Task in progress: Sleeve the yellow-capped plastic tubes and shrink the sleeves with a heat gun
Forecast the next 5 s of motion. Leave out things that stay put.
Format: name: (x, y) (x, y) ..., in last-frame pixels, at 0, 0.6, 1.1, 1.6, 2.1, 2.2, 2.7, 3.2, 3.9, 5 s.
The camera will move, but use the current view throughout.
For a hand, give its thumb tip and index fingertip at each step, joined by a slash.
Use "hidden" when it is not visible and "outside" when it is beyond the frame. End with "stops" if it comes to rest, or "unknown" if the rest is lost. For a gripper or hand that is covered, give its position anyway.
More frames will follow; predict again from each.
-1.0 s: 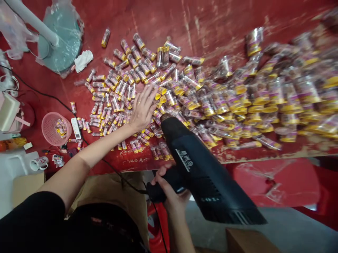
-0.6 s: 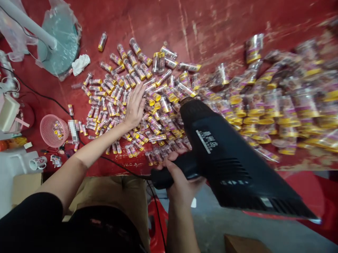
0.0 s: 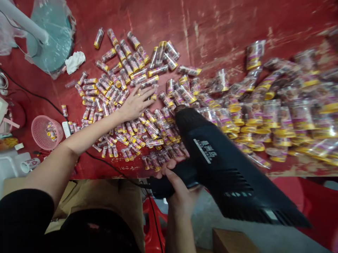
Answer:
black heat gun: (218, 165) (187, 142) (233, 171) (213, 147) (201, 154) (199, 151) (157, 144) (159, 165) (196, 218) (255, 229)
pile of yellow-capped plastic tubes: (135, 105) (127, 103) (143, 109) (135, 105) (134, 104) (134, 103) (125, 103) (122, 103) (133, 106) (139, 103)
left hand: (149, 107)/(158, 101) (136, 105)/(140, 100) (184, 107)/(199, 96) (130, 92)/(138, 76) (146, 98)/(149, 78) (146, 87)/(149, 67) (117, 110)/(118, 94) (121, 133)/(127, 117) (144, 128)/(153, 118) (171, 142)/(187, 132)
right hand: (162, 166)/(175, 163) (148, 152)/(160, 148) (168, 170)/(187, 170) (163, 153)/(178, 149) (152, 158)/(166, 156) (150, 157)/(165, 154) (125, 157)/(137, 150) (124, 171)/(137, 165) (151, 204)/(164, 200) (184, 204)/(199, 202)

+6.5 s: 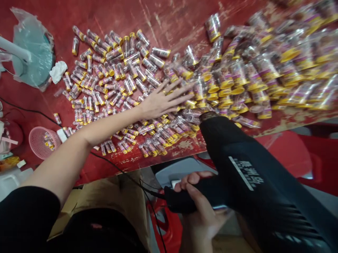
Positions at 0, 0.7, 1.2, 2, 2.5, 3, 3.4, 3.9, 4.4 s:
black heat gun: (254, 181) (223, 149) (188, 145) (165, 162) (165, 169) (145, 147) (118, 135) (92, 126) (77, 149)
pile of yellow-capped plastic tubes: (132, 97) (125, 97) (117, 98) (97, 102) (108, 101) (102, 100) (87, 102) (79, 107) (66, 122)
left hand: (177, 111)/(191, 96) (158, 105)/(167, 91) (120, 95)/(125, 82) (118, 128)/(122, 112) (112, 118)/(121, 108) (106, 118)/(101, 104) (89, 121)/(87, 109) (102, 122)/(104, 112) (86, 174)/(88, 172)
right hand: (183, 181)/(199, 176) (168, 161)/(182, 154) (149, 161)/(159, 153) (132, 175)/(142, 170) (135, 175)/(147, 169) (121, 163)/(129, 155) (101, 158)/(109, 149) (82, 149)/(91, 142) (77, 172)/(84, 166)

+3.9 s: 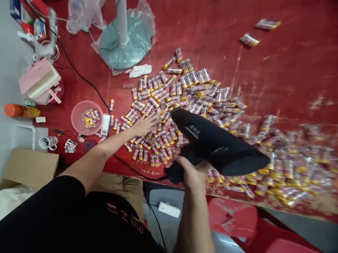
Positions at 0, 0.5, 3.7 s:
black heat gun: (207, 144) (151, 145) (150, 105)
pile of yellow-capped plastic tubes: (172, 112) (161, 120) (161, 120)
left hand: (154, 127)/(159, 120) (106, 159)/(105, 158) (103, 145)/(105, 140)
right hand: (171, 152)/(179, 150) (139, 163)/(143, 160) (138, 126)/(143, 123)

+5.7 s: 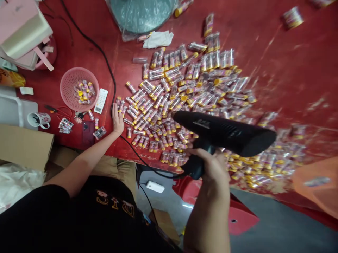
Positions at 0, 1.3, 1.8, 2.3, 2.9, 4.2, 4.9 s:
black heat gun: (215, 135) (224, 168) hidden hidden (239, 226) (197, 212) (203, 203)
pile of yellow-capped plastic tubes: (177, 105) (231, 122) outside outside outside (293, 206) (254, 167)
left hand: (119, 112)/(117, 103) (122, 111)/(118, 100) (116, 120)/(112, 106) (110, 127)/(110, 114) (167, 151)/(172, 141) (197, 163)/(217, 154) (201, 146)/(208, 139)
right hand: (186, 147)/(192, 145) (186, 165)/(192, 164) unknown

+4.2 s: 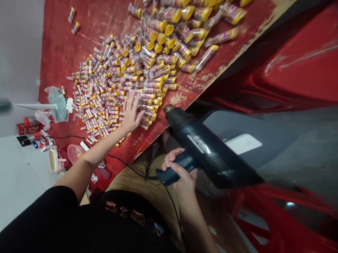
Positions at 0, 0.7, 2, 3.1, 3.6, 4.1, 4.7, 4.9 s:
black heat gun: (203, 150) (198, 132) (180, 152) hidden (192, 128) (184, 127) (155, 119) (153, 118)
pile of yellow-capped plastic tubes: (114, 95) (119, 90) (112, 95) (103, 98) (103, 97) (106, 95) (101, 98) (102, 98)
left hand: (145, 113)/(140, 94) (139, 101)/(140, 89) (128, 124)/(126, 111) (119, 126)/(116, 114) (144, 107)/(146, 92) (128, 122)/(130, 113) (110, 115)/(111, 107) (103, 112)/(104, 103)
right hand: (167, 162)/(175, 154) (170, 147)/(175, 138) (155, 168)/(161, 164) unknown

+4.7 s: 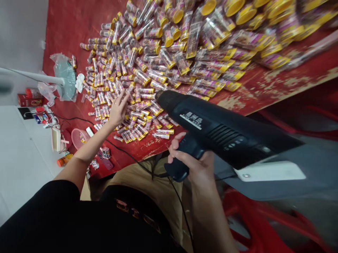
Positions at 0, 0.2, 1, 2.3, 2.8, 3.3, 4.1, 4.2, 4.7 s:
black heat gun: (206, 129) (204, 126) (272, 168) (285, 141) (206, 123) (190, 116) (204, 103) (204, 104) (188, 97)
pile of yellow-capped plastic tubes: (129, 81) (130, 81) (131, 80) (136, 78) (132, 79) (124, 85) (124, 81) (126, 80) (123, 84)
left hand: (128, 104)/(131, 93) (121, 99)/(123, 86) (197, 88)/(211, 79) (152, 96)/(154, 77) (139, 108)/(139, 95) (127, 110)/(124, 99) (137, 109)/(136, 96) (124, 114)/(121, 103) (128, 114)/(123, 103)
right hand: (171, 148)/(179, 139) (165, 149)/(174, 140) (199, 171)/(215, 165) (210, 155)/(226, 148) (169, 144)/(180, 135) (155, 144)/(168, 135) (174, 137)/(184, 126) (175, 136)/(185, 126) (166, 132)/(175, 122)

